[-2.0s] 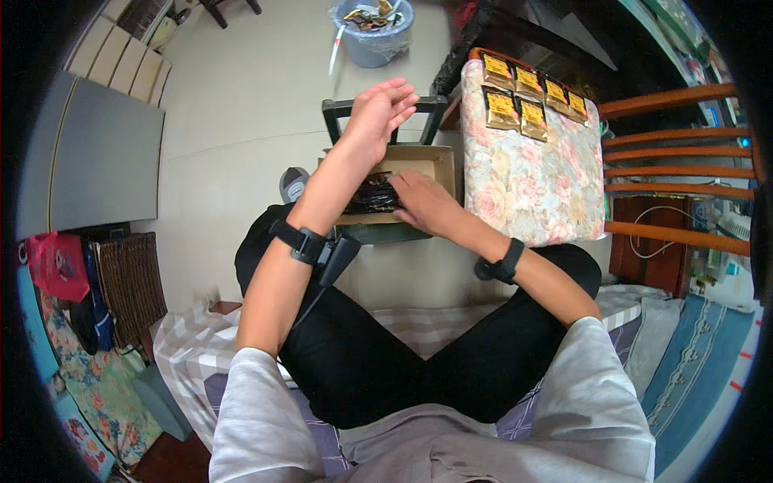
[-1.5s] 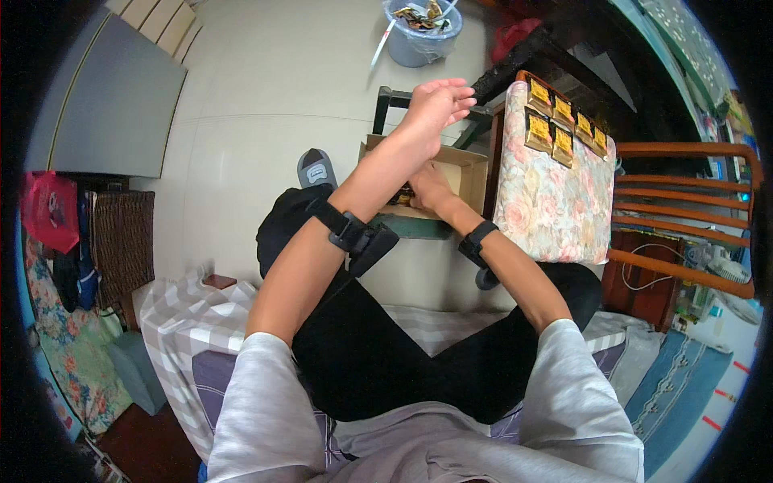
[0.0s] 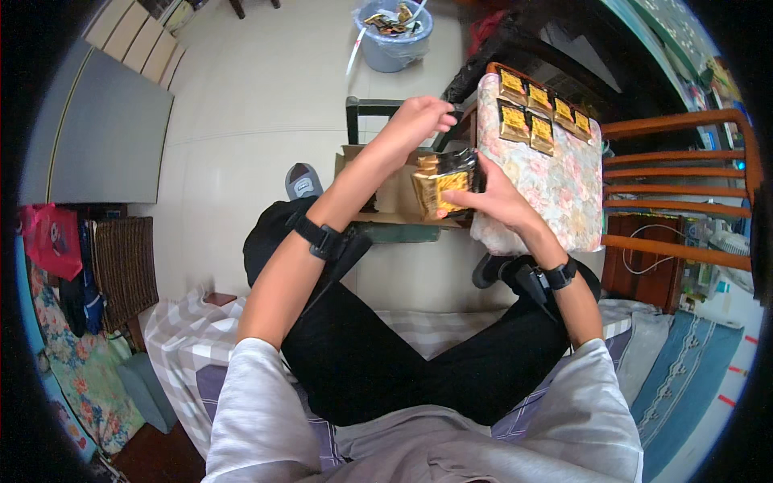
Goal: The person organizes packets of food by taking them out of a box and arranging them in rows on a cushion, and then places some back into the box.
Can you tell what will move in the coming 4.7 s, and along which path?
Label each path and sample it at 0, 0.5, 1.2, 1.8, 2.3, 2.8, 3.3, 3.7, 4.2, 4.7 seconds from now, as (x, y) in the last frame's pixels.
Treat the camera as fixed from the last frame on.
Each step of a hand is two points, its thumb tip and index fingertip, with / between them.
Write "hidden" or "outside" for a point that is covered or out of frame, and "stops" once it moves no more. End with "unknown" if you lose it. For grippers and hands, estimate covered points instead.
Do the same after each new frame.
stack of gold and black snack packets: (444, 184) (490, 165) (503, 144) (489, 134) (488, 132) (491, 136) stops
gold and black snack packet: hidden hidden (527, 148) (548, 135) (568, 149) (559, 145) (566, 147) stops
left hand: (445, 104)/(452, 111) (487, 135)/(490, 155) (503, 137)/(498, 146) (492, 127)/(488, 133) (490, 125)/(487, 131) (494, 128)/(489, 137) stops
right hand: (446, 195)/(452, 157) (503, 163)/(496, 147) (525, 145)/(513, 137) (545, 137)/(540, 133) (576, 152)/(576, 151) (562, 156)/(572, 152) (576, 142)/(577, 164) (562, 142)/(568, 163) (549, 155)/(560, 168) (549, 160)/(549, 159)

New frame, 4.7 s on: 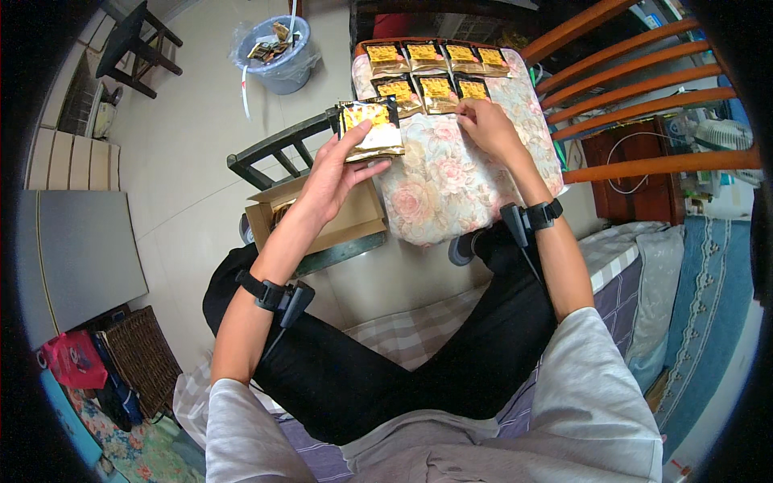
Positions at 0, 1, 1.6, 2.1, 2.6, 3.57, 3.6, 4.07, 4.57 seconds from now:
stack of gold and black snack packets: (370, 129) (373, 134) (368, 133) (380, 135) (378, 136) (374, 134) (374, 135) (372, 135) (347, 109)
gold and black snack packet: hidden (381, 129) (400, 112) (514, 97) (504, 94) stops
gold and black snack packet: hidden hidden hidden hidden hidden (377, 140) (376, 140) (379, 139) (411, 119)
left hand: (362, 123)/(374, 128) (361, 116)/(380, 118) (370, 119)/(382, 121) (378, 125)/(384, 128) (377, 125)/(384, 130) (386, 133)/(376, 126) (386, 133)/(376, 126) (381, 130)/(374, 128) (342, 106)/(347, 103)
right hand: (462, 118)/(463, 115) (395, 119)/(398, 124) (418, 104)/(416, 99) (526, 99)/(528, 97) (516, 106)/(517, 102) (393, 141)/(404, 138) (394, 140)/(404, 137) (399, 136)/(402, 136) (429, 117)/(433, 123)

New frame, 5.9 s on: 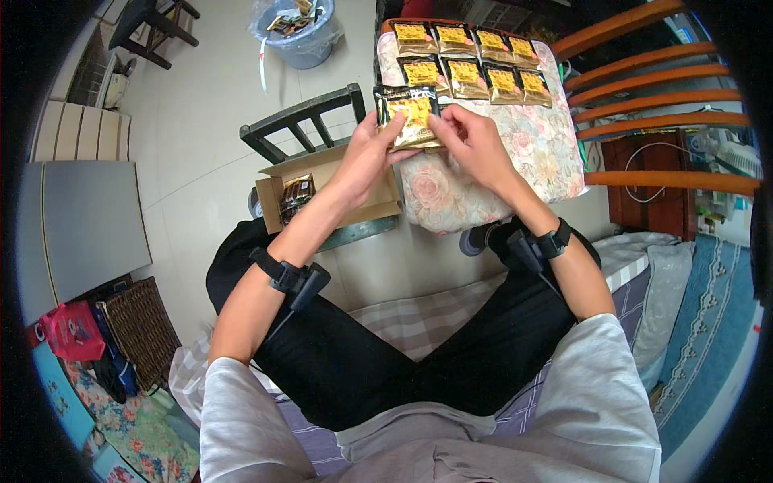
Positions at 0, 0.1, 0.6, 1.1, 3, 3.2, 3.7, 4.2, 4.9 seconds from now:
stack of gold and black snack packets: (406, 117) (412, 120) (385, 103) (384, 103) (397, 118) stops
gold and black snack packet: (411, 118) (418, 122) (479, 98) (480, 124) stops
left hand: (399, 111)/(406, 108) (410, 119)/(407, 113) (381, 99)/(392, 99) (378, 99)/(389, 98) (398, 118)/(404, 115) (399, 119)/(404, 117) (398, 119)/(405, 120) (388, 115)/(399, 118) (386, 117)/(398, 119)
right hand: (433, 123)/(445, 131) (428, 128)/(443, 134) (495, 97)/(494, 112) (498, 123)/(503, 129) (526, 126)/(526, 135) (528, 127)/(534, 130) (524, 127)/(531, 123) (508, 148)/(532, 111) (513, 150)/(530, 110)

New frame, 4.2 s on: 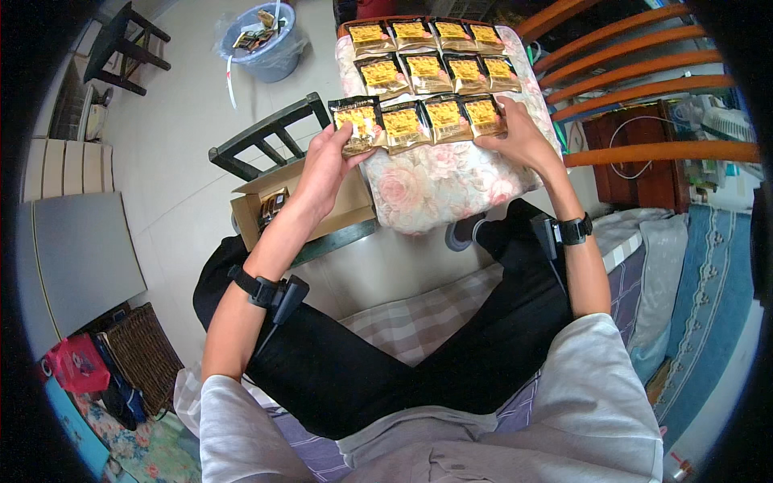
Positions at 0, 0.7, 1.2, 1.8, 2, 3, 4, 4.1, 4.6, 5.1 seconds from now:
gold and black snack packet: hidden hidden (406, 147) (522, 103) (518, 110) stops
stack of gold and black snack packets: (273, 205) (273, 205) (273, 205) (273, 205) (273, 205) (281, 215) (306, 191) (320, 194) (349, 159) (348, 141)
left hand: (349, 120)/(362, 122) (347, 123)/(361, 123) (398, 148)/(410, 136) (388, 142)/(402, 149) (372, 134)/(377, 134) (277, 238)/(282, 194) (314, 203)/(304, 171) (330, 207)/(325, 171) (343, 139)/(353, 144) (353, 137)/(352, 131)
right hand: (479, 139)/(502, 98) (485, 140)/(499, 97) (419, 151)/(430, 154) (538, 98)/(534, 99) (533, 107)/(530, 107) (519, 94)/(525, 87) (470, 102)/(472, 92) (430, 123)/(434, 107) (371, 145)/(364, 145) (390, 112)/(372, 129)

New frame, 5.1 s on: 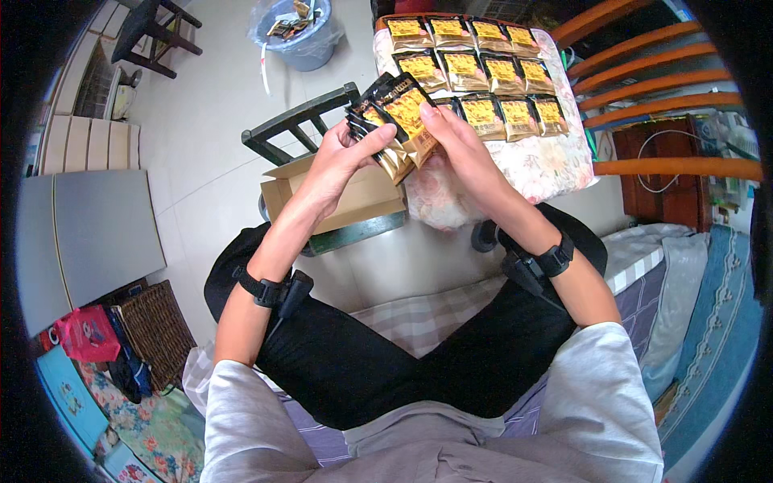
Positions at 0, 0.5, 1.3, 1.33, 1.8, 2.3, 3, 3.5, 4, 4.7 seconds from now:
stack of gold and black snack packets: (389, 130) (380, 133) (376, 128) (374, 127) (349, 121) (362, 131) (362, 130) (365, 132) (371, 132) (424, 173)
gold and black snack packet: (408, 114) (406, 114) (450, 109) (453, 111) (439, 181) (443, 184) (445, 185) (448, 180) (448, 177) hidden
left hand: (391, 128)/(389, 123) (379, 111)/(402, 111) (378, 115)/(393, 113) (373, 112)/(387, 110) (340, 110)/(354, 106) (352, 124)/(362, 122) (352, 124)/(363, 120) (356, 127)/(368, 123) (361, 126)/(372, 127) (428, 164)/(433, 154)
right hand: (429, 106)/(409, 122) (411, 115)/(401, 112) (463, 104)/(456, 106) (465, 106)/(459, 108) (452, 179)/(462, 166) (458, 183)/(470, 161) (447, 207)/(443, 154) (458, 200)/(450, 154) (463, 196)/(450, 154) (448, 152)/(440, 147)

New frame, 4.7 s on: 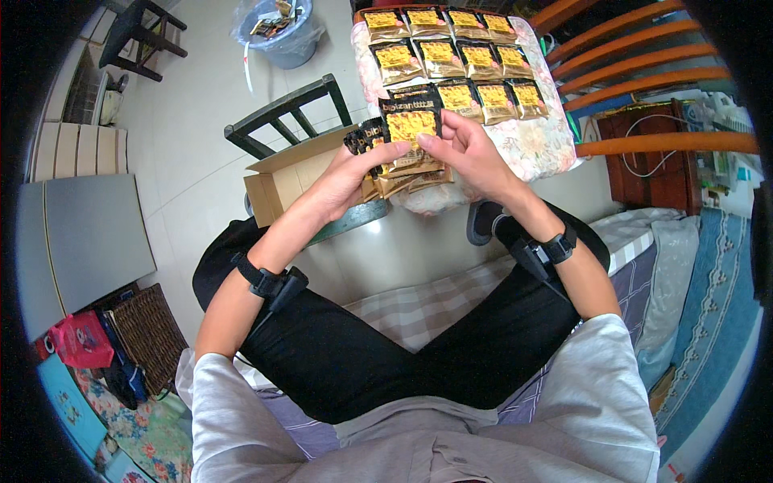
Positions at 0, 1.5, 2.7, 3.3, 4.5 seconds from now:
stack of gold and black snack packets: (396, 151) (356, 129) (391, 154) (377, 149) (379, 149)
gold and black snack packet: (412, 129) (472, 157) hidden (474, 157) (474, 157)
gold and black snack packet: hidden hidden (403, 148) (488, 98) (510, 149)
left hand: (403, 146)/(410, 137) (360, 115)/(368, 116) (407, 140)/(413, 137) (389, 130)/(402, 136) (389, 134)/(407, 132)
right hand: (423, 133)/(416, 129) (483, 157)/(496, 167) (436, 147)/(446, 155) (503, 106)/(503, 111) (525, 148)/(537, 153)

